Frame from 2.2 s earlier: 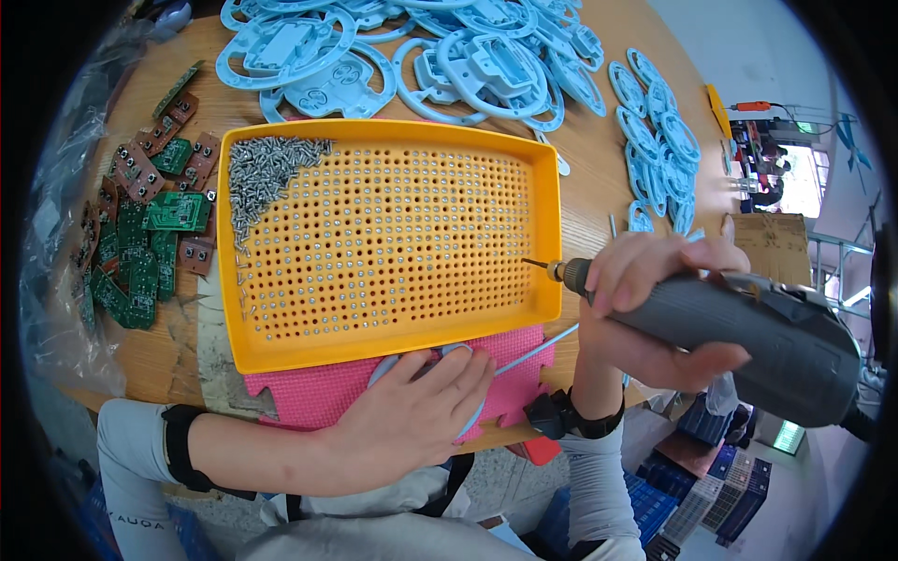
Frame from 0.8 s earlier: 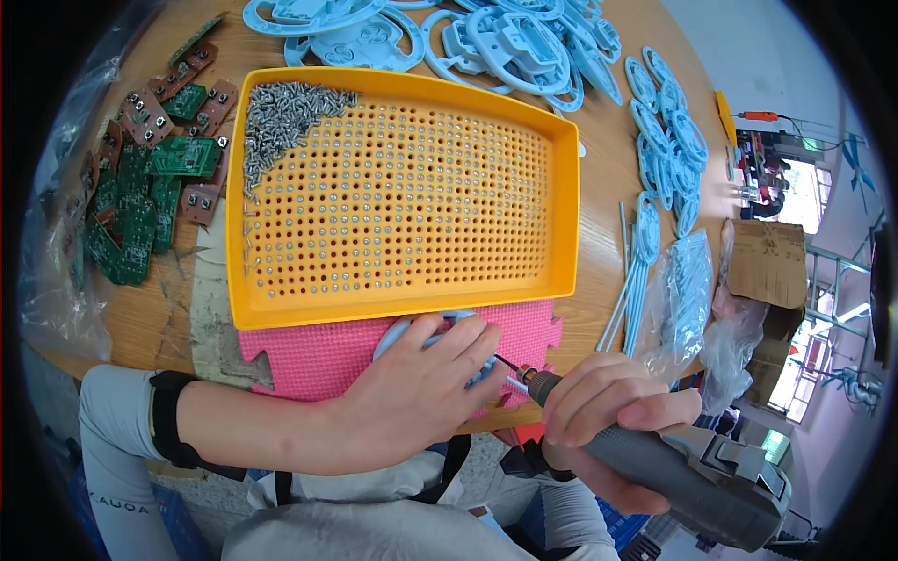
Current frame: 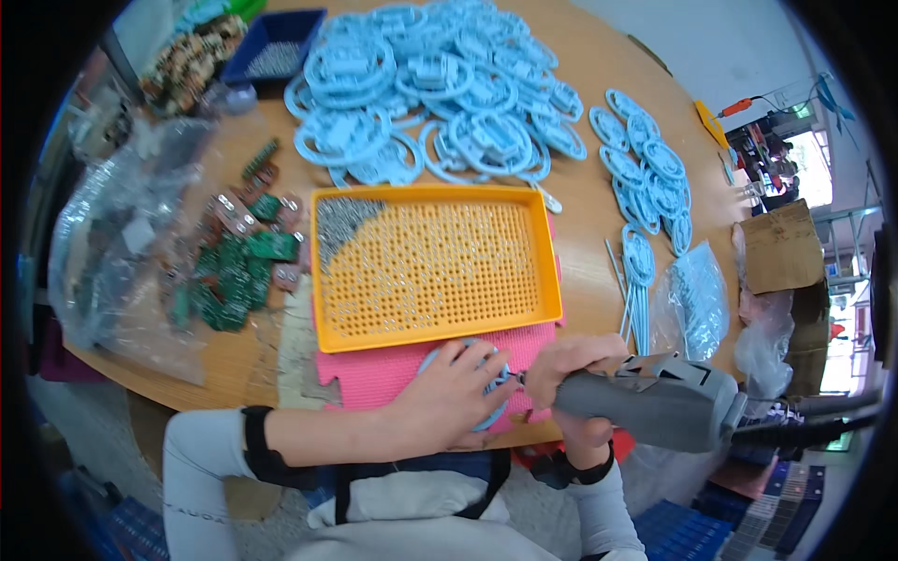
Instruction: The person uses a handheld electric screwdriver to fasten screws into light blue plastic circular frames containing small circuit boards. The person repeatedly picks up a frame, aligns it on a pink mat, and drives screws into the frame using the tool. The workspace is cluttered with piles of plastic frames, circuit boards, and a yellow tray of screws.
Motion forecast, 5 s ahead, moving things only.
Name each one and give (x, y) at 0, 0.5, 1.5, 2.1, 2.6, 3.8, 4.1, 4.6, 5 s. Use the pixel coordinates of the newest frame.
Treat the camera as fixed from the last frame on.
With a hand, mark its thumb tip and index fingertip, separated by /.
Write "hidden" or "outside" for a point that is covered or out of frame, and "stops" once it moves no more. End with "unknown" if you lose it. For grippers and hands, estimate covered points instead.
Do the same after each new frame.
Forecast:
grey electric screwdriver: (638, 400) (613, 368) (590, 306) stops
light blue circular frame: (492, 137) (492, 137) (607, 313) (441, 407) (433, 410) stops
small brown and green circuit board: hidden hidden (260, 216) (353, 404) (426, 417) (425, 408) stops
thin light blue antenna rod: hidden hidden hidden hidden hidden hidden (612, 329) (561, 370) (524, 402)
left hand: (484, 434)/(509, 380) (287, 512)/(277, 491) (258, 251)/(253, 233) (355, 412)/(356, 397) (412, 426)/(421, 415) (422, 439)/(425, 408) (420, 440)/(423, 409) (428, 440)/(431, 406) (425, 440)/(427, 403)
right hand: (595, 442)/(574, 353) (558, 288)/(537, 264) (626, 263)/(616, 244) (466, 381)/(466, 348) (458, 388)/(459, 362) (604, 307)/(607, 306) (614, 295)/(622, 304) (576, 385)/(571, 371) (527, 410)/(519, 397)

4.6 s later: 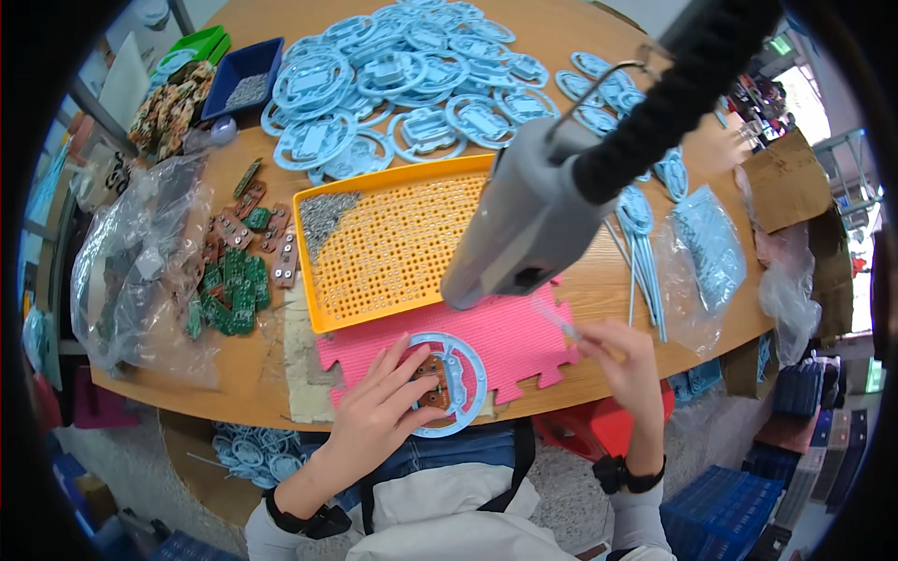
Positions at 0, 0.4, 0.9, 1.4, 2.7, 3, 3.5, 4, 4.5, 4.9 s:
grey electric screwdriver: (526, 217) (526, 217) (526, 217) (526, 217) (672, 215) (639, 193) (626, 192) (660, 207) (534, 426) (538, 421)
thin light blue antenna rod: (564, 327) (532, 367) (523, 362) (528, 352) (516, 350) (526, 348) (521, 349) (517, 350) (500, 348) (503, 350)
right hand: (583, 340)/(574, 326) (537, 374)/(525, 361) (527, 367)/(512, 359) (530, 358)/(516, 351) (676, 196)/(616, 146) (639, 184)/(575, 143) (600, 184)/(557, 148) (656, 219)/(603, 147) (513, 460)/(496, 402) (498, 424)/(501, 403)

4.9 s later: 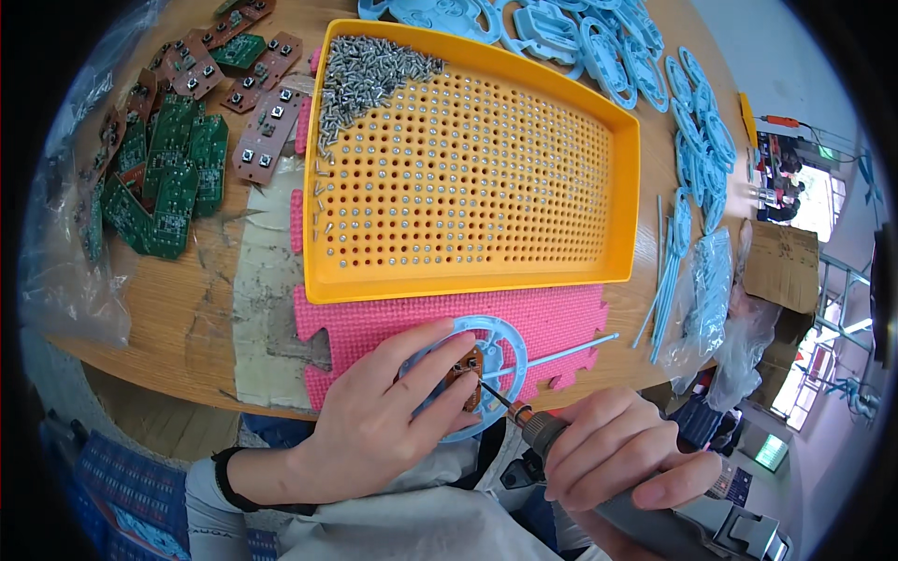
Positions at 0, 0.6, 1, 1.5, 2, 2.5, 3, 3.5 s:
grey electric screwdriver: (659, 512) (623, 511) (643, 511) (760, 308) (749, 290) (754, 386) (598, 521) (583, 526)
right hand: (621, 512)/(634, 493) (594, 537)/(597, 498) (610, 531)/(613, 512) (794, 354)/(781, 231) (781, 307)/(744, 197) (793, 458)/(805, 344) (563, 560)/(610, 536) outside/(569, 544)

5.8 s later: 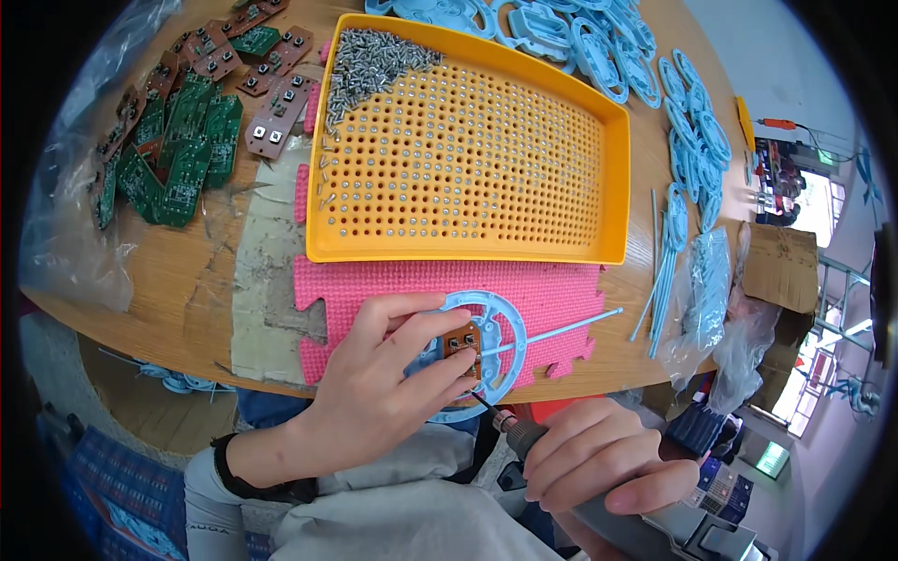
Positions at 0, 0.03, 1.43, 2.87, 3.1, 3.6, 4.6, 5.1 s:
grey electric screwdriver: (631, 512) (631, 512) (754, 250) (665, 465) (661, 466) (634, 458) (688, 488) (683, 489)
left hand: (454, 387)/(469, 354) (454, 387)/(469, 354) (449, 388)/(458, 357) (461, 390)/(465, 354) (462, 391)/(464, 357) (459, 392)/(463, 365) (464, 403)/(472, 383) (453, 399)/(468, 387)
right hand: (610, 550)/(615, 502) (605, 515)/(613, 494) (780, 283)/(731, 172) (615, 495)/(652, 419) (610, 509)/(637, 426) (590, 495)/(642, 421) outside/(745, 487) outside/(746, 523)

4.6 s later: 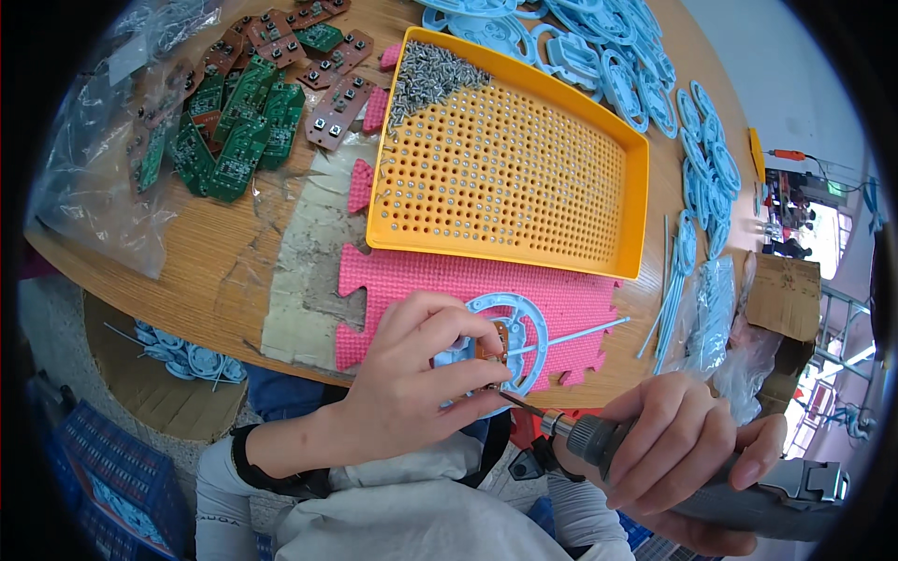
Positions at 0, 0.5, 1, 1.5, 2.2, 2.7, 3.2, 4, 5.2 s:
grey electric screwdriver: (695, 477) (689, 476) (682, 478) (675, 429) (643, 443) (781, 357) (768, 300) stops
light blue circular frame: (490, 353) (488, 353) (490, 354) (488, 355) (486, 356) (483, 368) (466, 360) (462, 328) (486, 338)
small brown and green circuit board: (492, 351) (489, 350) (492, 349) (488, 365) (487, 370) (479, 369) (459, 360) (461, 322) (480, 333)
thin light blue antenna rod: (572, 337) (568, 335) (570, 335) (574, 334) (556, 341) (558, 362) (561, 350) (584, 316) (579, 332)
light blue steering wheel cover: hidden hidden hidden hidden hidden hidden (698, 214) (496, 407) (451, 494)
left hand: (485, 399)/(497, 378) (474, 395)/(493, 381) (474, 385)/(508, 341) (484, 353)/(506, 304) (478, 354)/(504, 304) (483, 357)/(491, 320) (462, 345)/(468, 310) (457, 388)/(457, 326) (476, 388)/(480, 357)
right hand: (733, 558)/(749, 464) outside/(755, 481) outside/(750, 478) (687, 432)/(684, 403) (636, 518)/(618, 391) (656, 352)/(665, 277) (679, 207)/(692, 195) (511, 401)/(526, 344) (486, 502)/(444, 484)

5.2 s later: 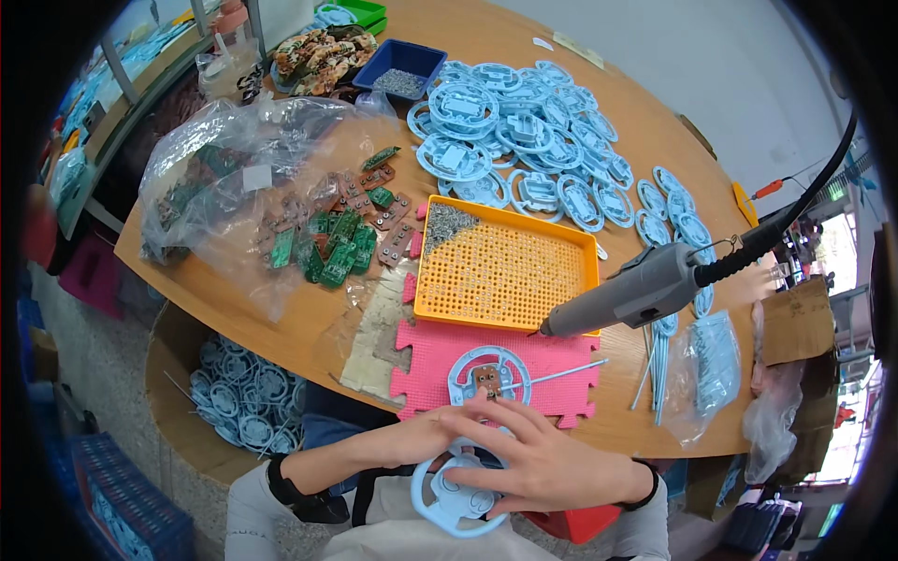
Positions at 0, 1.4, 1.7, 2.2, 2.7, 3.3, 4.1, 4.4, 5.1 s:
grey electric screwdriver: (629, 295) (629, 295) (629, 295) (629, 295) (629, 295) (629, 295) (629, 295) (665, 299) (649, 250)
light blue circular frame: (490, 384) (490, 391) (490, 392) (485, 393) (490, 392) (491, 412) (501, 393) stops
thin light blue antenna rod: (556, 374) (565, 370) (563, 370) (558, 374) (560, 372) (584, 396) (553, 367) (570, 359) (561, 372)
light blue steering wheel cover: (463, 489) hidden (488, 394) (483, 394) (487, 393) (490, 408) (500, 397) stops
left hand: (481, 412)/(489, 405) (452, 406)/(461, 370) (468, 412)/(461, 370) (471, 410)/(461, 372) (472, 384)/(472, 363) (476, 409)/(483, 383) (498, 428)/(534, 409) (498, 433)/(534, 416) (509, 419)/(530, 402)

